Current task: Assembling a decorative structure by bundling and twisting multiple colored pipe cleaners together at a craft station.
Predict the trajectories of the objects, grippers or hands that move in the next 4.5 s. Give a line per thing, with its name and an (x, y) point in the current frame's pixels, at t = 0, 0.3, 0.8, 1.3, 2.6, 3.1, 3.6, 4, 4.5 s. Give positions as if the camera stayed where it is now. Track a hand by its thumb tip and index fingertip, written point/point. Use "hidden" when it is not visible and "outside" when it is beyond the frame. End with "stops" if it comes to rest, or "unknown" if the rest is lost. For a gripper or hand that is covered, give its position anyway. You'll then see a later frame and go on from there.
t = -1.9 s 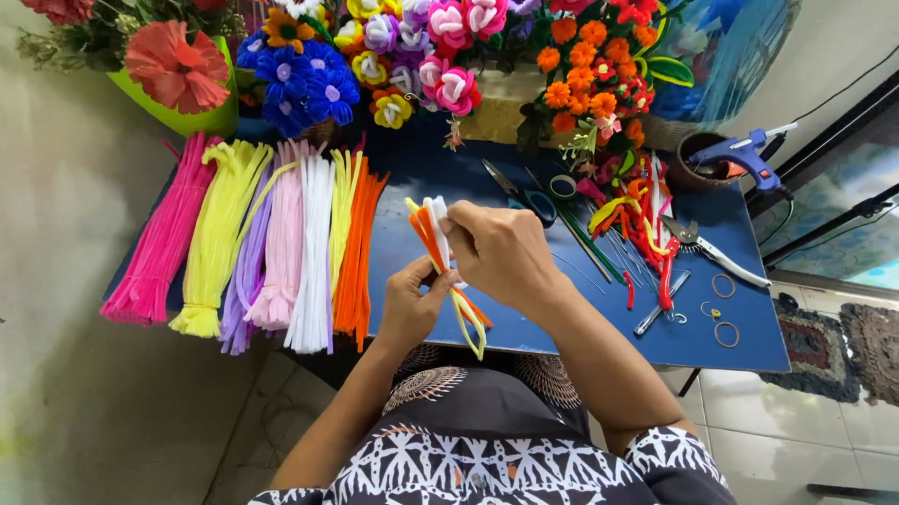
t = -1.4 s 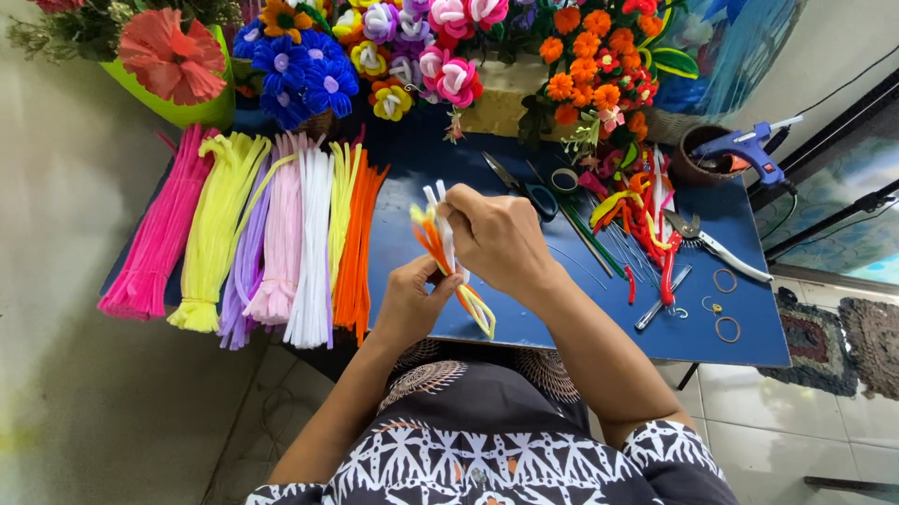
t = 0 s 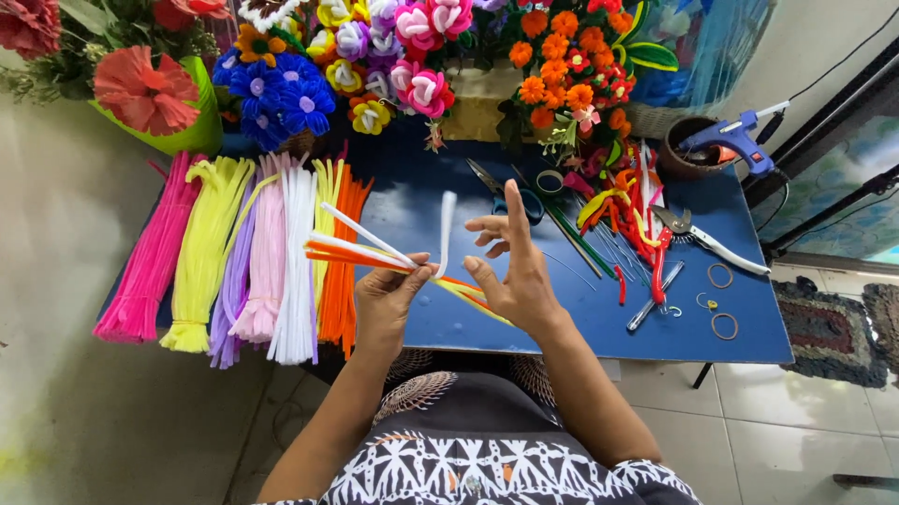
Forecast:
orange, yellow and white pipe cleaner bundle: (424, 271) (427, 268) (442, 265) (451, 272) (422, 278) stops
left hand: (431, 269)/(427, 254) (433, 264)/(426, 249) (449, 262)/(439, 247) (462, 279)/(457, 267) (433, 279)/(426, 274) (431, 275)/(426, 272) (429, 271)/(423, 267) (438, 274)/(432, 269) (442, 275)/(435, 272)
right hand: (471, 254)/(512, 185) (437, 286)/(476, 225) (449, 277)/(448, 235) (463, 266)/(457, 277) (435, 284)/(430, 276) (439, 286)/(444, 291) (430, 299)/(430, 274) (433, 289)/(440, 285) (445, 272)/(450, 282)

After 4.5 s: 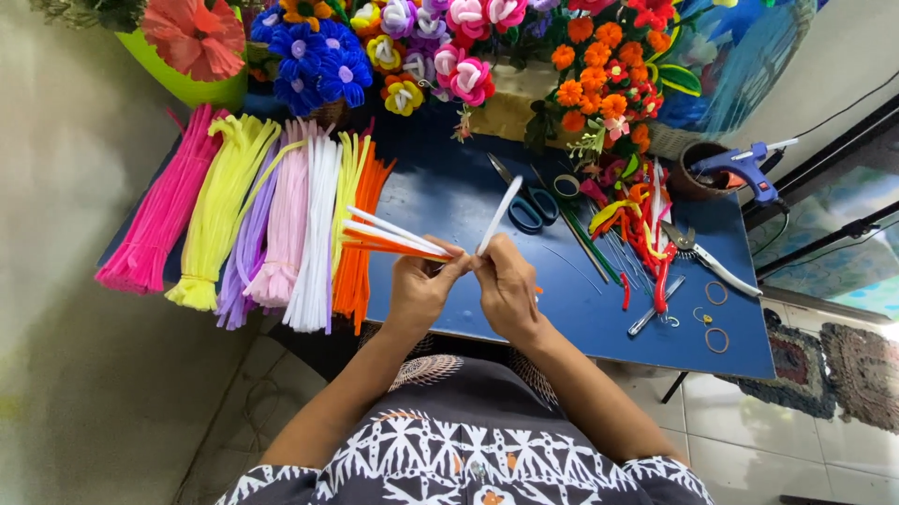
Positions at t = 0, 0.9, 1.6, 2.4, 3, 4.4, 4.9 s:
left hand: (471, 256)/(463, 253) (472, 259)/(463, 255) (469, 260)/(458, 255) (455, 251)/(444, 249) (443, 249)/(431, 247) (452, 267)/(436, 259) (439, 244)/(426, 244)
right hand: (475, 253)/(480, 263) (485, 253)/(477, 254) (477, 260)/(474, 250) (503, 250)/(500, 231) (519, 279)/(515, 264) (467, 262)/(465, 277) (455, 271)/(457, 272)

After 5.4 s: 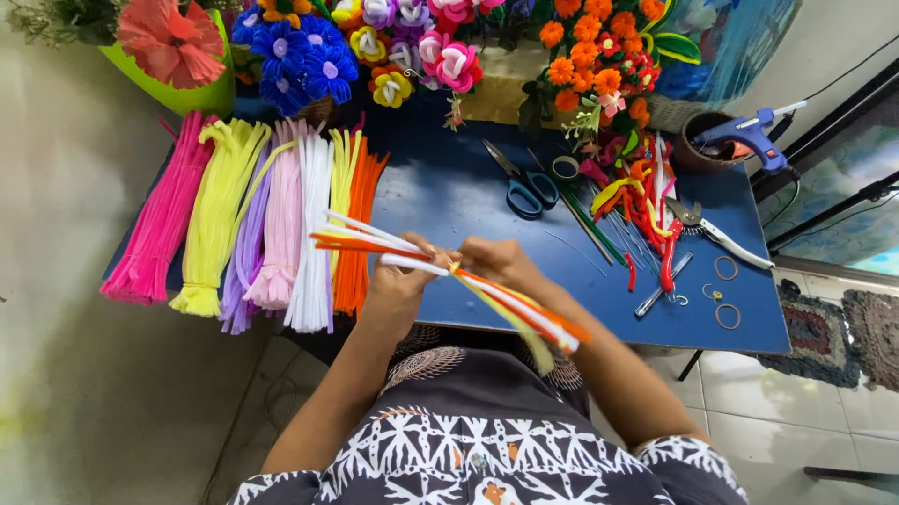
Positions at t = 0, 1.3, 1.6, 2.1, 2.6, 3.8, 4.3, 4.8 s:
orange, yellow and white pipe cleaner bundle: (451, 267) (457, 258) (460, 264) (456, 255) (453, 250) (486, 261) (493, 268) (473, 255)
left hand: (447, 259)/(430, 254) (471, 267)/(465, 239) (473, 286)/(476, 244) (464, 252)/(471, 254) (465, 250)/(463, 255) (471, 264)/(475, 257) (484, 275)/(482, 264) (481, 262)/(462, 269)
right hand: (462, 266)/(464, 270) (465, 259)/(457, 264) (460, 258)/(460, 277) (457, 263)/(469, 276) (453, 258)/(467, 281) (494, 261)/(490, 271) (503, 274)/(499, 291) (479, 263)/(476, 271)

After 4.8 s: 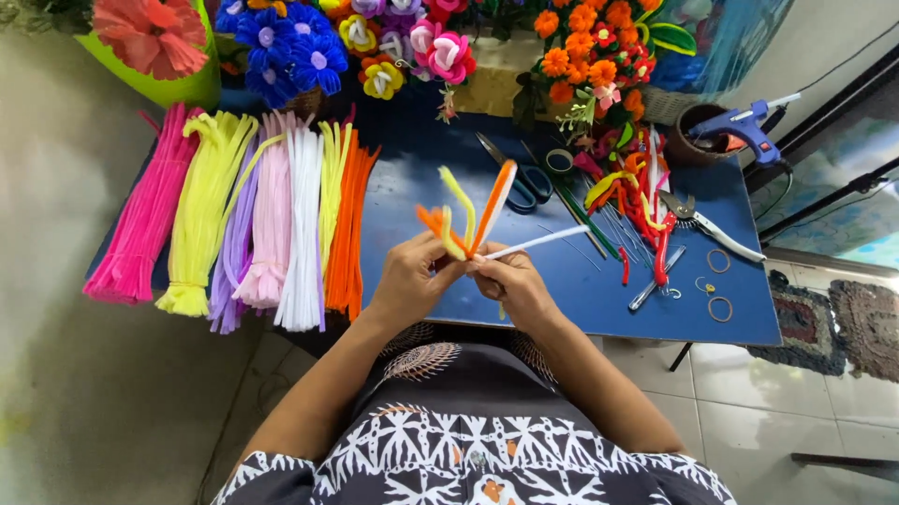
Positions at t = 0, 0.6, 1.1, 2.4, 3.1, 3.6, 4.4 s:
orange, yellow and white pipe cleaner bundle: (468, 251) (448, 250) (446, 240) (475, 247) (491, 241) (480, 246) (475, 237)
left hand: (477, 258)/(457, 265) (469, 257)/(463, 258) (465, 247)/(456, 256) (479, 259)/(472, 248) (482, 249)/(480, 223) (466, 240)/(462, 225) (477, 250)/(471, 246)
right hand: (474, 258)/(472, 266) (475, 254)/(469, 273) (471, 267)/(468, 286) (482, 248)/(470, 228) (506, 234)/(496, 229) (492, 241)/(485, 238) (482, 239)/(475, 234)

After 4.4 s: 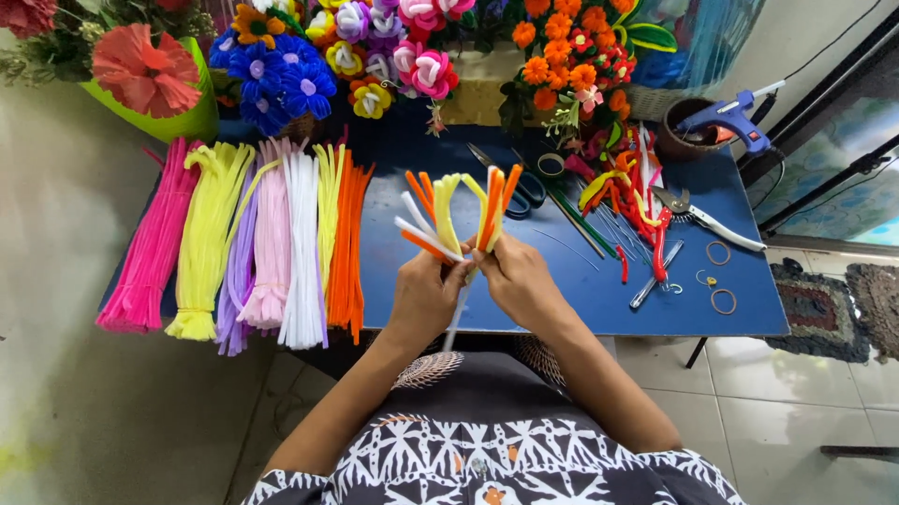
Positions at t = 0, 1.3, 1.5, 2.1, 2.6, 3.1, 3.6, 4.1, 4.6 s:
orange, yellow and white pipe cleaner bundle: (466, 245) (494, 225) (490, 225) (483, 227) (487, 232) (485, 232) (479, 238) (478, 244) (470, 244)
left hand: (469, 258)/(463, 254) (493, 277)/(475, 260) (474, 264)/(464, 249) (470, 269)/(467, 263) (468, 271)/(466, 274) (475, 276)/(469, 283) (472, 269)/(478, 283) (466, 270)/(476, 283) (463, 270)/(476, 280)
right hand: (473, 247)/(467, 242) (481, 219)/(488, 245) (475, 220)/(479, 247) (460, 231)/(459, 246) (466, 232)/(465, 250) (466, 231)/(470, 251) (479, 234)/(475, 239) (524, 209)/(507, 216) (536, 201)/(547, 143)

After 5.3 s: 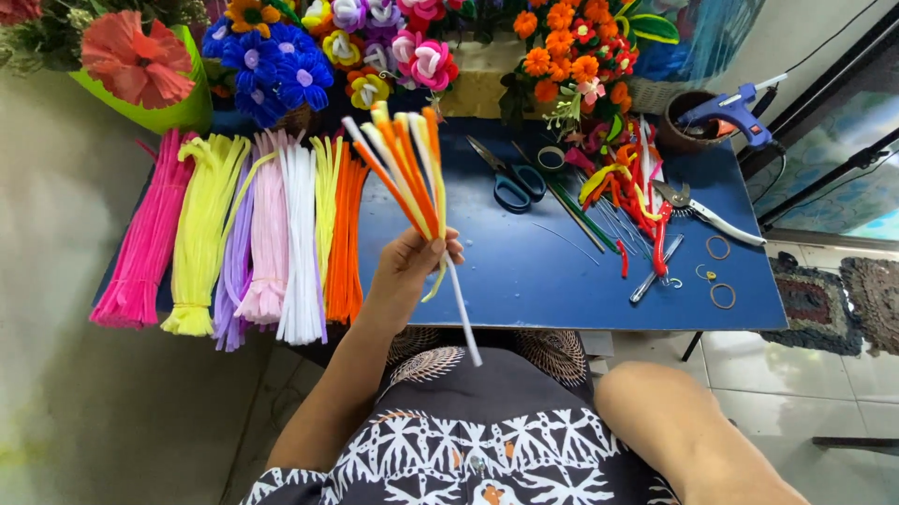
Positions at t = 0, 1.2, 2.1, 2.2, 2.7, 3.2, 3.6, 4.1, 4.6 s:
orange, yellow and white pipe cleaner bundle: (428, 222) (425, 212) (432, 215) (432, 216) (438, 221) (439, 230) (441, 233) (443, 230) (451, 219)
left hand: (441, 240)/(456, 237) (443, 226)/(448, 211) (451, 233)/(457, 223) (451, 233)/(457, 223) (450, 239)/(459, 237) (450, 247)/(454, 242) (451, 247)/(453, 243) (455, 246)/(457, 243) (465, 238)/(467, 227)
right hand: (763, 363)/(733, 377) (452, 254)/(442, 248) (462, 259)/(454, 275) (463, 258)/(454, 269) (476, 230)/(476, 222) (469, 243)/(473, 233) (474, 248)/(475, 234) (476, 255)/(475, 240) (498, 214)/(488, 201)

